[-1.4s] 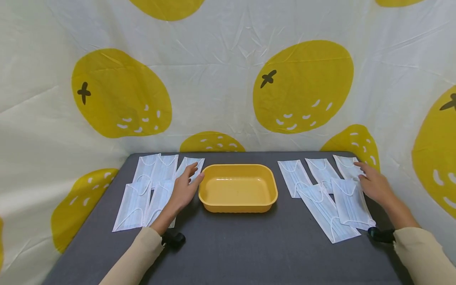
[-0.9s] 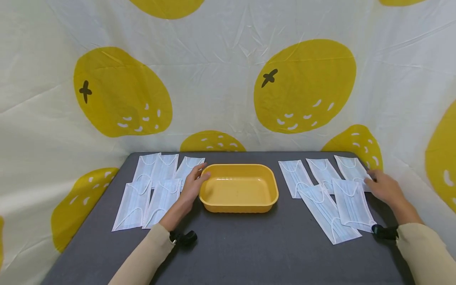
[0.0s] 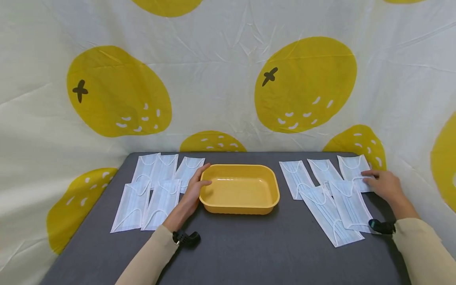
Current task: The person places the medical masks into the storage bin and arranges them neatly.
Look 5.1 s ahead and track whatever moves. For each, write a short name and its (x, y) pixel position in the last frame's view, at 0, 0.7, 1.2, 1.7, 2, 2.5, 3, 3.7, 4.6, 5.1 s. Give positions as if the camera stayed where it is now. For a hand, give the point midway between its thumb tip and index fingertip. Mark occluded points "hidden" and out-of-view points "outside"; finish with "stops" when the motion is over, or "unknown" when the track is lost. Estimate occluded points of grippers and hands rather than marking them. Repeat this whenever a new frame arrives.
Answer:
light blue medical mask: (356, 173) (356, 153) (347, 141) (323, 137) (308, 138) (295, 147) (281, 147) (258, 156) (252, 164) (246, 166)
right hand: (370, 178) (374, 157) (369, 143) (345, 140) (330, 140) (314, 143) (300, 144) (277, 152) (269, 158) (262, 161)

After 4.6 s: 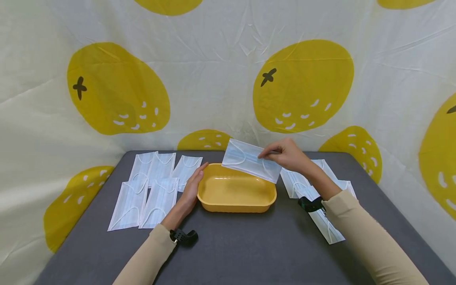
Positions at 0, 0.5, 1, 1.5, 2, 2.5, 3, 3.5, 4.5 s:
light blue medical mask: (252, 161) (247, 163) (241, 171) (238, 177) (235, 181) (235, 184) stops
right hand: (266, 157) (260, 160) (252, 166) (247, 171) (243, 176) (243, 178) (244, 178) stops

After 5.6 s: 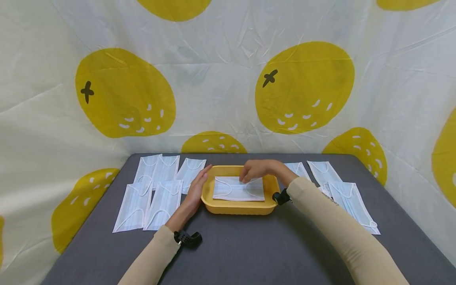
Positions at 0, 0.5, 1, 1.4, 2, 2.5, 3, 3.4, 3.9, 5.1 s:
right hand: (246, 183) (245, 182) (245, 180) (246, 179) (252, 172) (277, 169) (308, 172) (327, 170) (349, 171) (361, 194)

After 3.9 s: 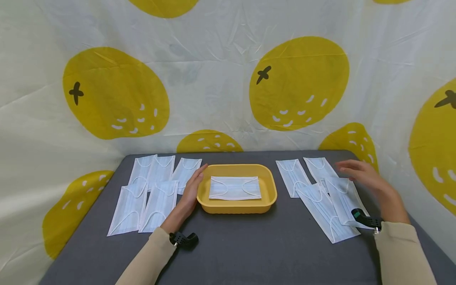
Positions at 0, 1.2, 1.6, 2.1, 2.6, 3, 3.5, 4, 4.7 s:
light blue medical mask: (348, 202) (349, 202) (349, 201) (351, 191) (350, 179) (343, 175) (337, 173) (333, 170) (329, 167)
right hand: (345, 167) (357, 190) (358, 196) (360, 186) (358, 174) (353, 168) (345, 165) (342, 163) (340, 161)

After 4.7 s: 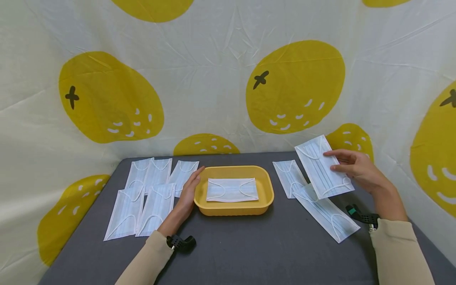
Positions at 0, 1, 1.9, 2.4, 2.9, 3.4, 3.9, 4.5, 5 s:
light blue medical mask: (323, 167) (310, 169) (304, 171) (301, 172) (296, 174) (291, 176) (283, 175) (273, 172) (260, 169)
right hand: (335, 162) (324, 162) (315, 164) (310, 164) (304, 167) (298, 168) (290, 169) (279, 165) (264, 161)

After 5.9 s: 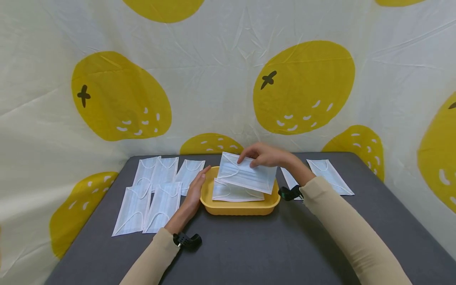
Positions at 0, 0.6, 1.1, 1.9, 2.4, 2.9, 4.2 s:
light blue medical mask: (247, 173) (240, 182) (238, 185) (237, 188) stops
right hand: (250, 165) (242, 175) (240, 178) (239, 180) (238, 178) (236, 179) (233, 180)

